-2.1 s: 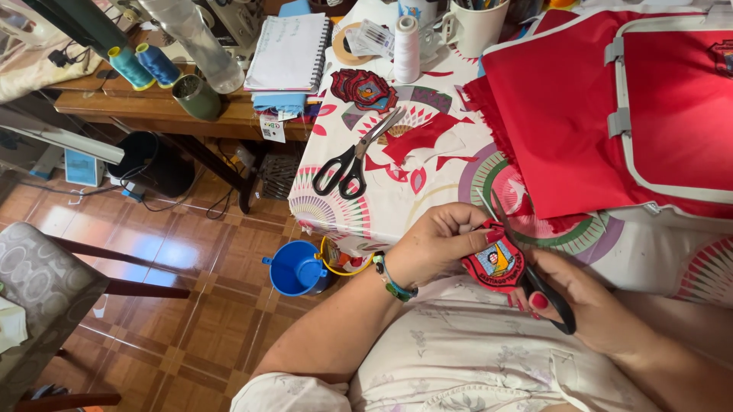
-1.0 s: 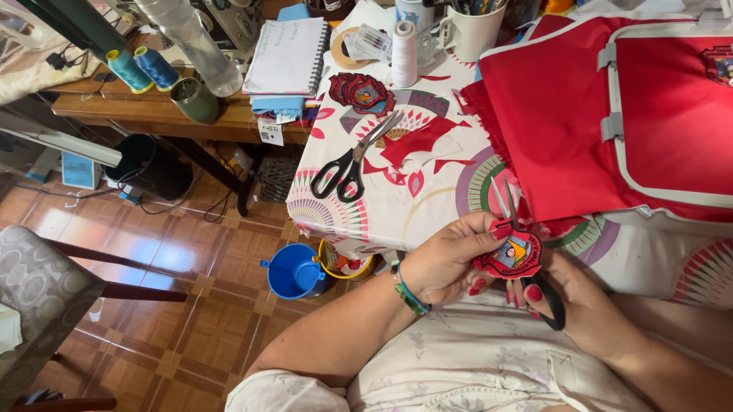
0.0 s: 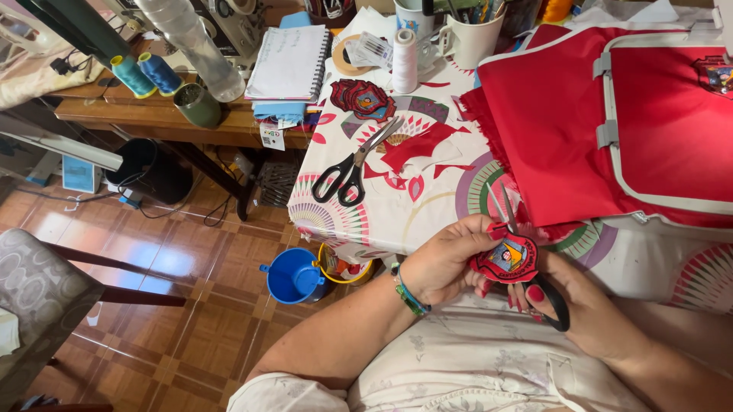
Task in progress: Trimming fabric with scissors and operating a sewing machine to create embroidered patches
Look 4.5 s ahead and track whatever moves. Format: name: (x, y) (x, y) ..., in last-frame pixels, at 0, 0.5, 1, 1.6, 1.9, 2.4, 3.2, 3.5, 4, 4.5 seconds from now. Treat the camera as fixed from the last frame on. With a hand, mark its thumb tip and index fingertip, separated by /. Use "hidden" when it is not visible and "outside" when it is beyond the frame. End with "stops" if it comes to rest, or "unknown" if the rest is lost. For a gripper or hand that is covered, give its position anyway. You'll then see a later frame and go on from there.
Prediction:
red embroidered patch: (507, 257) (486, 257) (494, 255) (471, 247) (473, 249) (474, 249) (476, 251) (475, 252) (476, 254) (481, 259)
black-handled pointed scissors: (533, 277) (555, 236) (562, 229) (524, 279) stops
left hand: (498, 238)/(498, 240) (486, 237)/(492, 231) (502, 269)/(500, 247) (484, 255)/(486, 240) (486, 257)/(490, 243) (488, 257)/(491, 242) (488, 261)/(493, 246) (487, 260)/(494, 249) (490, 266)/(497, 249) (493, 270)/(499, 254)
right hand: (526, 291)/(508, 269) (554, 263)/(524, 241) (531, 271)/(541, 236) (516, 310)/(511, 295) (515, 304)/(511, 292) (516, 307)/(512, 290) (518, 307)/(502, 273) (518, 309)/(514, 298) (518, 312)/(512, 296) (518, 313)/(505, 278)

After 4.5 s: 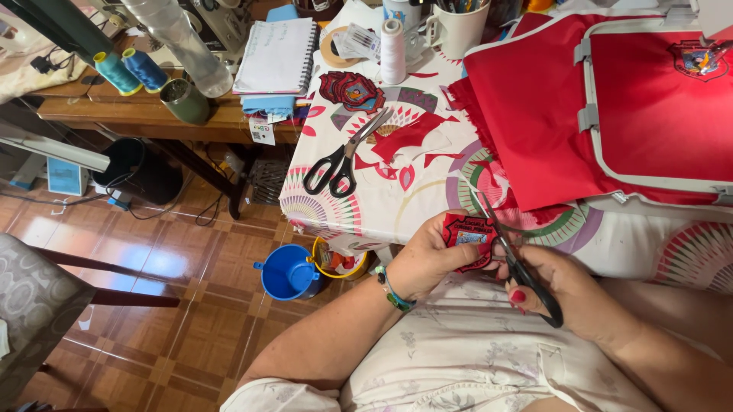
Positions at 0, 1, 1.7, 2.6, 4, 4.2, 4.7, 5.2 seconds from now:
red embroidered patch: (471, 239) (473, 241) (472, 241) (470, 244) (349, 140) (352, 132) (362, 129) (460, 180)
black-handled pointed scissors: (513, 259) (514, 259) (514, 259) (516, 264) (659, 250) (674, 248) (718, 247) (718, 247)
black-handled scissors with broad silver blades: (345, 154) (345, 154) (345, 154) (345, 154) (362, 139) (364, 133) (361, 176) (501, 206)
left hand: (483, 249)/(489, 234) (485, 253)/(494, 238) (485, 256)/(496, 237) (482, 261)/(493, 239) (357, 154)/(343, 139) (356, 152)/(349, 130) (391, 160)/(389, 134) (520, 191)/(499, 153)

